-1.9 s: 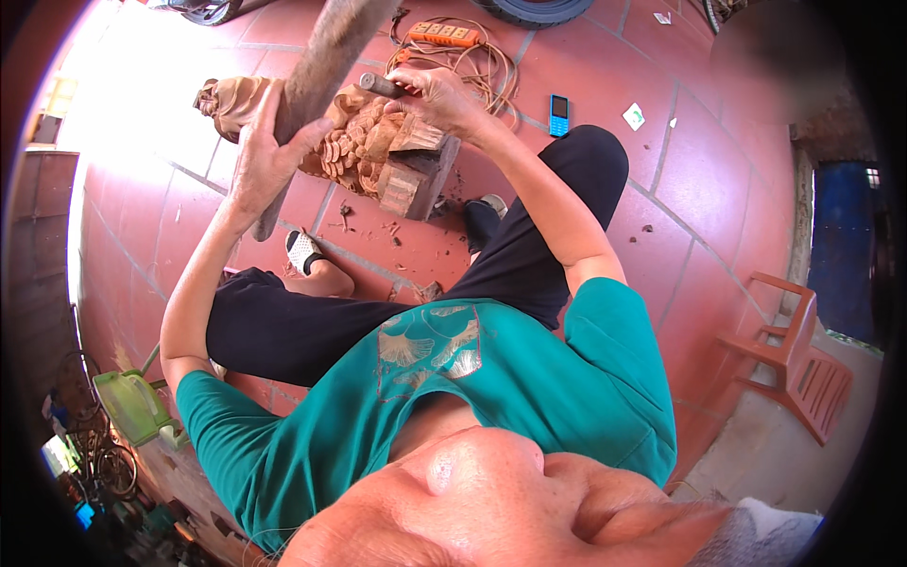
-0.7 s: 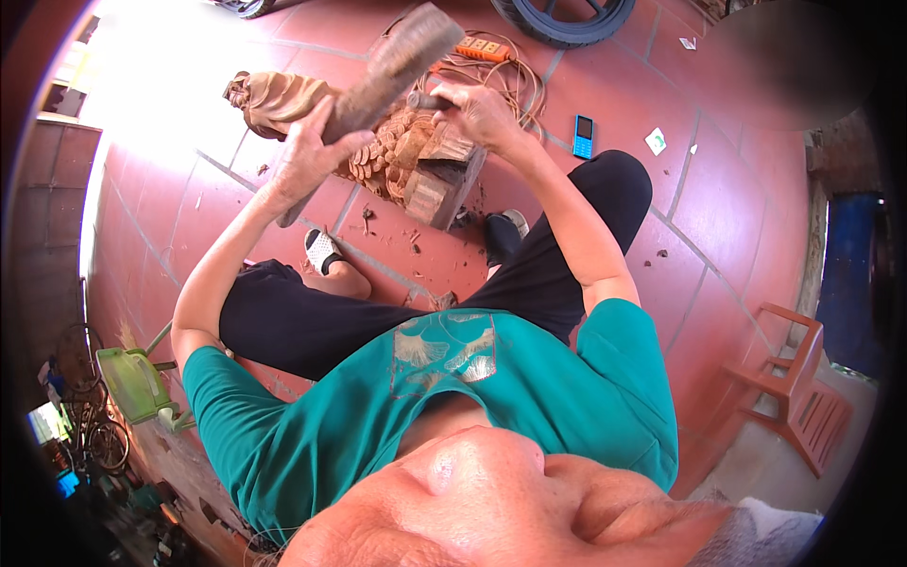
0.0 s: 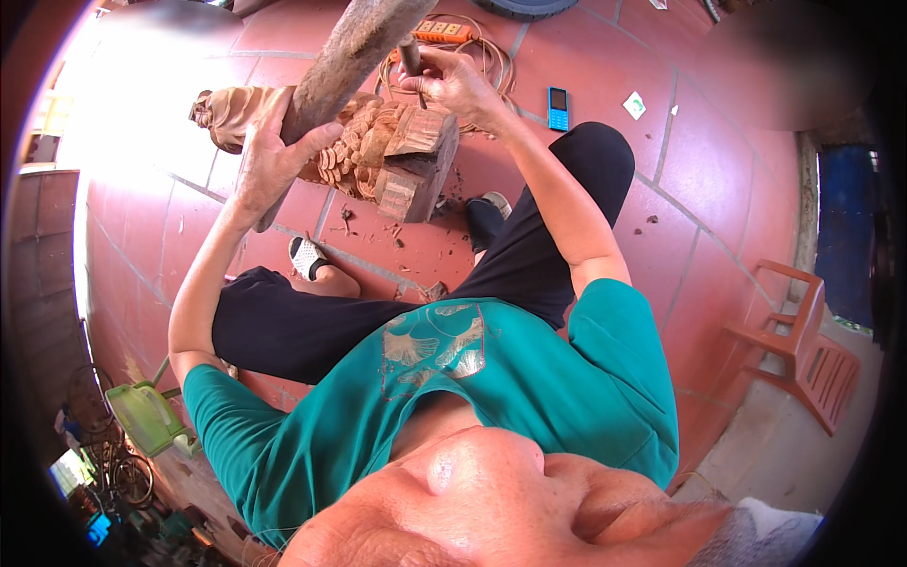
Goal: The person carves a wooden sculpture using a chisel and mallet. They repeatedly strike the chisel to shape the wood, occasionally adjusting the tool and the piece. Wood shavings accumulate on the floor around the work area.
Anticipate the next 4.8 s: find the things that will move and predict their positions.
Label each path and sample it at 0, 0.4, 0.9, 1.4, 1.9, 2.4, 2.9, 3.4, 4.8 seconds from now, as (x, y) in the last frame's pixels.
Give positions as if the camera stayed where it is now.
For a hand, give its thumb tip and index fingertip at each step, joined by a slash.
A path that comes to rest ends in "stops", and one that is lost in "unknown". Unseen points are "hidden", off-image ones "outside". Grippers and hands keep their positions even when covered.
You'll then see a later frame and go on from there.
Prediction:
long wooden mallet stick: (323, 92) (326, 90) (320, 93) (337, 98) (346, 111) (329, 94) (319, 88) (310, 91) (336, 91)
carving chisel: (414, 67) (410, 68) (408, 68) (408, 70) (408, 97) (416, 67) (416, 65) (415, 65) (432, 65)
left hand: (338, 126)/(307, 102) (342, 121)/(309, 94) (340, 124)/(296, 87) (352, 124)/(320, 100) (352, 134)/(328, 105) (346, 122)/(317, 93) (343, 110)/(318, 85) (330, 106)/(307, 91) (350, 124)/(319, 91)
right hand: (403, 81)/(403, 70) (401, 86)/(398, 74) (404, 85)/(397, 70) (398, 88)/(399, 74) (403, 103)/(406, 85) (404, 82)/(405, 66) (411, 83)/(401, 65) (407, 84)/(408, 66) (423, 79)/(420, 61)

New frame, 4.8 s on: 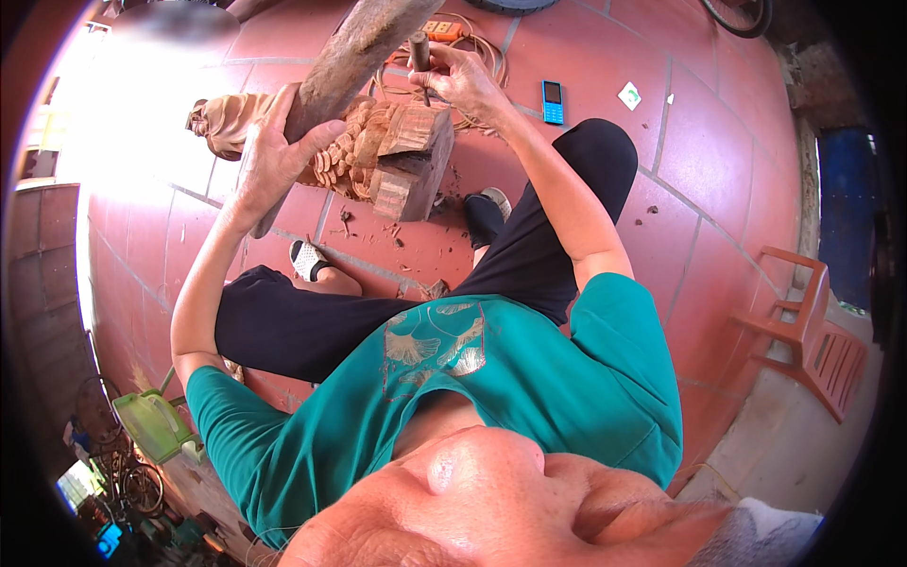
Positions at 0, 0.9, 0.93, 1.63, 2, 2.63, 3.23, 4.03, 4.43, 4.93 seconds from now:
long wooden mallet stick: (326, 94) (321, 95) (315, 95) (322, 93) (330, 94) (318, 95) (326, 91) (321, 104) (260, 163) (270, 199)
carving chisel: (421, 64) (406, 81) (403, 82) (413, 65) (416, 66) (416, 73) (415, 65) (426, 62) (425, 48) (402, 58)
left hand: (340, 125)/(310, 94) (342, 119)/(317, 95) (340, 115)/(313, 92) (337, 121)/(309, 98) (349, 120)/(320, 94) (341, 112)/(317, 96) (353, 112)/(323, 91) (338, 120)/(315, 109) (274, 133)/(281, 138) (279, 170)/(290, 180)
right hand: (413, 78)/(410, 61) (402, 100)/(398, 78) (401, 102)/(397, 79) (411, 81)/(405, 60) (409, 82)/(404, 63) (411, 90)/(410, 73) (417, 82)/(412, 65) (414, 76)/(416, 61) (411, 65)/(416, 50) (393, 70)/(393, 64)

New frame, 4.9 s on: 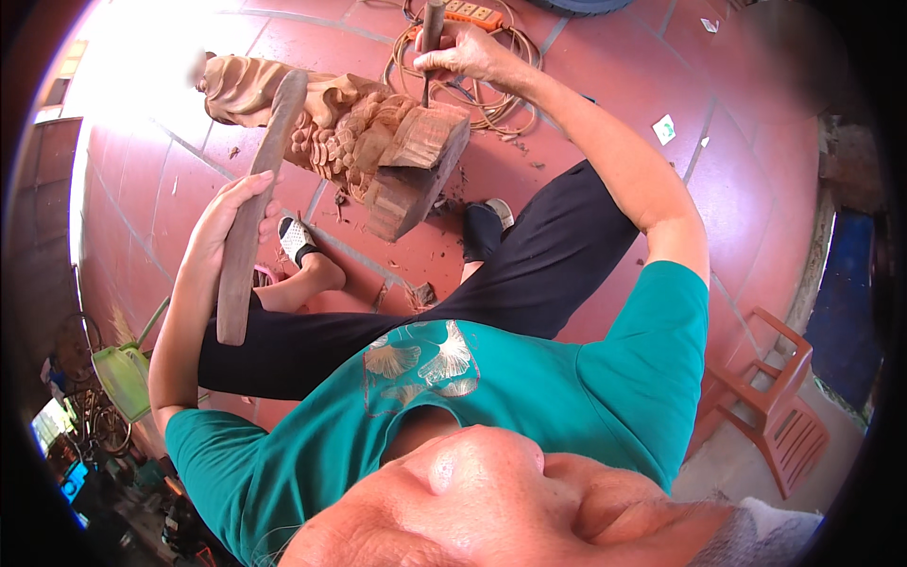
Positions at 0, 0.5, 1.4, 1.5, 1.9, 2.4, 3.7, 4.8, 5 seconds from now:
long wooden mallet stick: (255, 198) (235, 203) (215, 226) (206, 235) (196, 246) (188, 270) (197, 280) (214, 262) (218, 280)
carving chisel: (429, 48) (455, 53) (423, 82) (420, 84) (422, 78) (439, 56) (399, 72) (409, 80) (397, 81)
left hand: (266, 170)/(280, 176) (237, 183)/(255, 186) (215, 208)/(225, 210) (207, 211)/(220, 211) (195, 215)/(210, 212) (180, 226)/(200, 222) (180, 224)/(198, 216) (182, 196)/(193, 197) (169, 211)/(180, 210)
right hand: (416, 61)/(417, 52) (443, 66)/(445, 64) (434, 96)/(427, 89) (437, 94)/(429, 88) (441, 95)/(432, 88) (455, 78)/(451, 69) (406, 87)/(404, 72) (419, 89)/(417, 70) (411, 90)/(399, 72)

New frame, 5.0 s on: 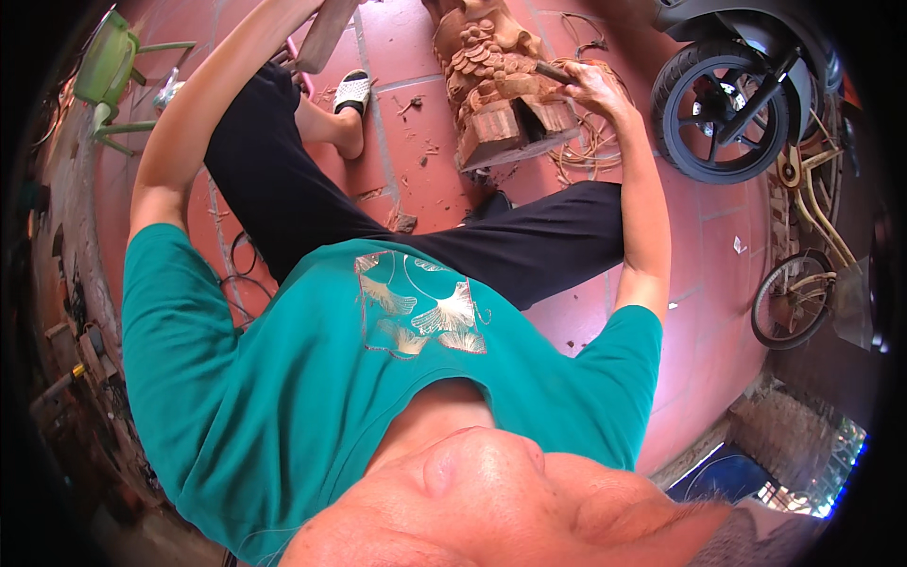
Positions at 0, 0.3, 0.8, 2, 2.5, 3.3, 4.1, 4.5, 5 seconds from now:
long wooden mallet stick: (326, 31) (346, 58) (381, 76) (428, 145) (429, 142) (404, 64) (441, 76) (403, 62) (400, 60)
carving chisel: (558, 75) (566, 76) (588, 89) (561, 46) (524, 51) (492, 64) (493, 60) (494, 58) (469, 62)
left hand: outside outside (399, 54)/(394, 67) (436, 117)/(437, 131) (439, 115)/(439, 129) (421, 81)/(405, 58) (438, 107)/(425, 70) (421, 87)/(405, 54) (419, 86)/(398, 51)
right hand: (561, 88)/(564, 72) (567, 89)/(574, 74) (584, 99)/(593, 87) (556, 36)/(550, 38) (505, 59)/(506, 51) (488, 75)/(479, 62) (489, 79)/(484, 59) (483, 74)/(483, 60) (463, 82)/(464, 63)

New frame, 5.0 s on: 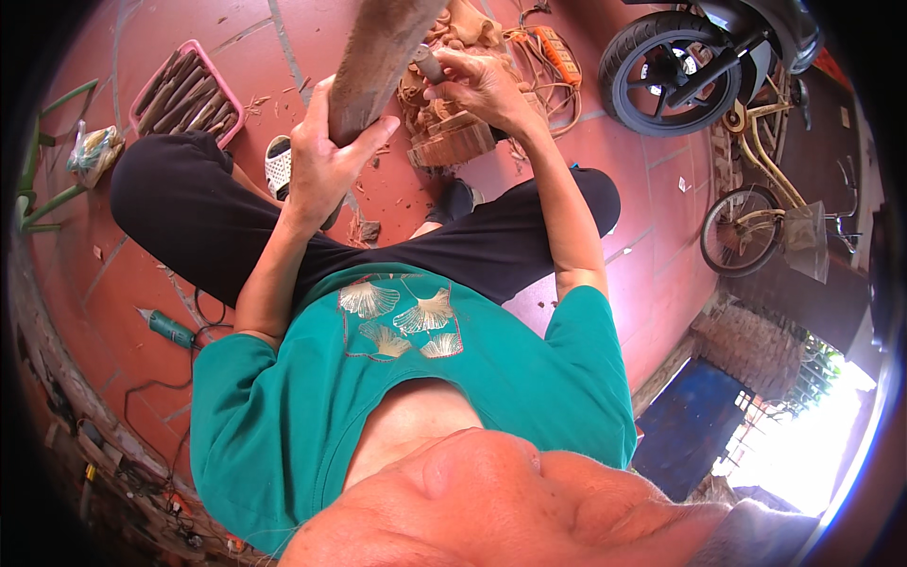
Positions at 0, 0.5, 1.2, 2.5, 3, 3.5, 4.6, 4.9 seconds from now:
long wooden mallet stick: (363, 88) (342, 87) (353, 91) (332, 105) (336, 103) (342, 102) (357, 94) (327, 94)
carving chisel: (431, 68) (419, 70) (417, 66) (463, 43) (488, 43) (488, 46) (420, 73) (415, 70)
left hand: (391, 119)/(359, 76) (379, 115)/(349, 79) (384, 116)/(358, 86) (366, 102)/(348, 98) (368, 99)/(351, 97) (374, 101)/(358, 95) (380, 114)/(361, 89) (366, 110)/(345, 88)
right hand: (426, 92)/(424, 68) (418, 93)/(413, 64) (411, 85)/(410, 59) (444, 59)/(457, 45) (468, 53)/(477, 41) (469, 61)/(473, 40) (424, 88)/(416, 64) (420, 91)/(414, 66)

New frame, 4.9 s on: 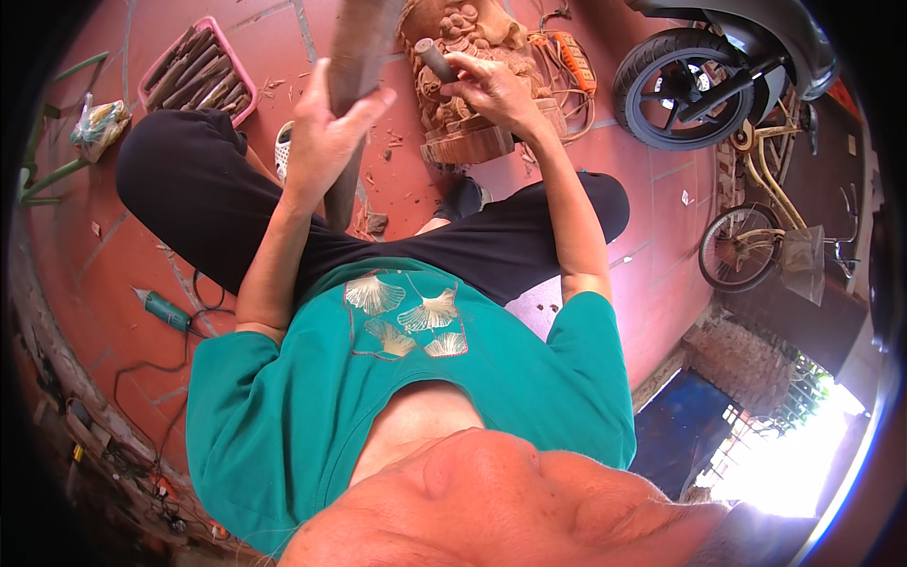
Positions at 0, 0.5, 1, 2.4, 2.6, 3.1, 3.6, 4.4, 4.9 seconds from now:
long wooden mallet stick: (353, 82) (377, 86) (396, 89) (402, 89) (401, 85) (415, 84) stops
carving chisel: (439, 65) (478, 56) (461, 63) (490, 59) (488, 59) (480, 64) (469, 68) (516, 56) (509, 68)
left hand: (392, 101)/(371, 78) (406, 110)/(387, 83) (411, 115)/(391, 86) (423, 125)/(402, 85) (425, 122)/(402, 81) (425, 121)/(404, 82) (422, 116)/(402, 83) (429, 122)/(409, 82) (433, 125)/(410, 85)
right hand: (443, 87)/(439, 61) (478, 72)/(476, 62) (461, 76)/(458, 57) (475, 73)/(474, 65) (471, 75)/(473, 67) (467, 77)/(471, 70) (461, 81)/(460, 67) (495, 69)/(492, 47) (504, 83)/(493, 62)

